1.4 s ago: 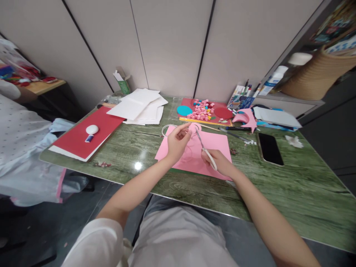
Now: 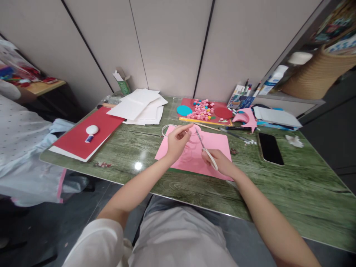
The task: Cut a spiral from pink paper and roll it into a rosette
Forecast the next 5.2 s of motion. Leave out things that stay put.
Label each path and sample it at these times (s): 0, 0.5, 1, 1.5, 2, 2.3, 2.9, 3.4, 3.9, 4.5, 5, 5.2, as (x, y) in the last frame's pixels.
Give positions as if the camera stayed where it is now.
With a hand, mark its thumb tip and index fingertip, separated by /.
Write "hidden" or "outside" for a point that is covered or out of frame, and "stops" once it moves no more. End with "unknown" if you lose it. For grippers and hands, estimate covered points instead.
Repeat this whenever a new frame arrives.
white-handled scissors: (206, 150) (207, 152) (209, 150) (208, 150) (209, 150) (211, 150) (215, 152) (229, 145) (234, 145) stops
round pink paper spiral: (194, 134) (192, 136) (194, 134) (194, 135) (195, 135) (195, 135) (195, 137) (194, 147) (190, 148) (186, 151) (194, 149) (190, 151)
left hand: (191, 132)/(193, 125) (187, 132)/(193, 127) (192, 133)/(192, 124) (193, 133)/(192, 125) (193, 133)/(194, 126) (194, 133)/(195, 126) (195, 135)/(196, 129) (196, 142)/(198, 136) (191, 136)/(194, 132) (187, 144)/(189, 144) (192, 145)/(194, 140) (188, 149)/(190, 144)
right hand: (202, 154)/(209, 163) (204, 157)/(213, 165) (205, 155)/(213, 163) (205, 155)/(212, 163) (206, 156)/(214, 164) (208, 156)/(216, 164) (212, 157)/(221, 164) (227, 151)/(231, 149) (207, 150)/(205, 142) (195, 156)/(191, 150) (199, 149)/(198, 152) (203, 146)/(199, 147)

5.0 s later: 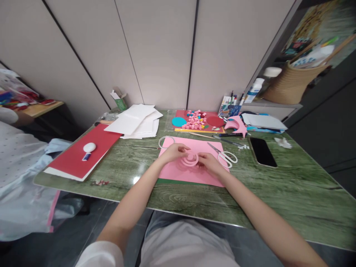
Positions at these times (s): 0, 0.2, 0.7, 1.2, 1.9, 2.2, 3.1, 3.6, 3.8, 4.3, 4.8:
round pink paper spiral: (190, 159) (187, 161) (188, 163) (196, 165) (199, 163) (198, 163) (199, 167) (199, 167) (199, 167) (203, 169) (207, 169)
left hand: (188, 155)/(190, 150) (185, 159)/(186, 154) (181, 159)/(182, 157) (184, 156)/(185, 156) (190, 162)/(195, 162) (189, 164)/(194, 165) (185, 161)/(187, 162) (189, 165)/(193, 166) (191, 174)/(200, 168) (211, 188)/(202, 166) (212, 188)/(209, 166)
right hand: (195, 158)/(194, 161) (198, 155)/(195, 156) (200, 154)/(197, 154) (207, 150)/(204, 148) (207, 154)/(203, 152) (201, 161)/(198, 160) (208, 163)/(210, 163) (206, 159)/(208, 160) (208, 155)/(208, 157) (210, 154)/(211, 155) (210, 154)/(210, 154)

